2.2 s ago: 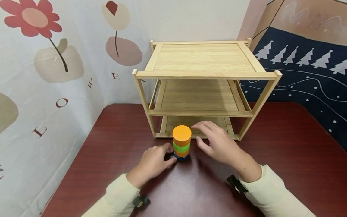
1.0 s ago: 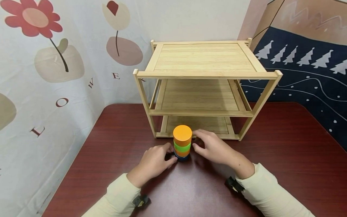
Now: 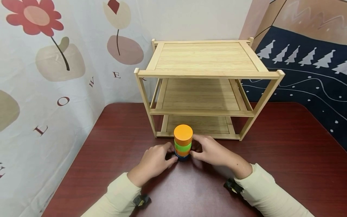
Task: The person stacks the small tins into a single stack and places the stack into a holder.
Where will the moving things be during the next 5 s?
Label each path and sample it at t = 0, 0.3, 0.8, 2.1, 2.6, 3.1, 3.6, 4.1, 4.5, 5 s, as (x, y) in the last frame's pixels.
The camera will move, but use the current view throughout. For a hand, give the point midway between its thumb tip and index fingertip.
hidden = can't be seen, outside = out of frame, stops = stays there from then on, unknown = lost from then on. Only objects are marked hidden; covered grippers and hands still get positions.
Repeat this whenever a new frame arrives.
stack of orange, green and blue tins: (183, 142) (183, 142) (183, 142) (183, 143) (183, 143) (183, 143) (184, 143) (187, 145) (190, 146) (192, 148)
left hand: (171, 155) (171, 155) (171, 156) (170, 156) (170, 156) (171, 156) (171, 146) (172, 141) (177, 143) (181, 142)
right hand: (183, 147) (181, 151) (181, 152) (177, 155) (177, 155) (177, 155) (178, 155) (181, 157) (183, 158) (184, 164)

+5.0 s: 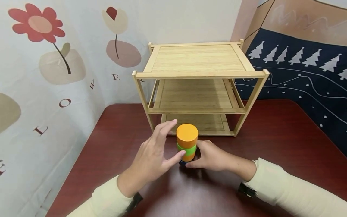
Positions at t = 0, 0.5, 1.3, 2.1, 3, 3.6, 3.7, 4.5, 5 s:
stack of orange, green and blue tins: (187, 143) (186, 143) (186, 130) (186, 114) (188, 90) (192, 62) (192, 58) (196, 43) (198, 39)
left hand: (176, 137) (179, 137) (179, 127) (178, 110) (181, 81) (185, 48) (186, 43) (190, 25) (193, 20)
right hand: (180, 159) (181, 159) (182, 148) (182, 134) (185, 115) (187, 91) (187, 87) (188, 69) (188, 62)

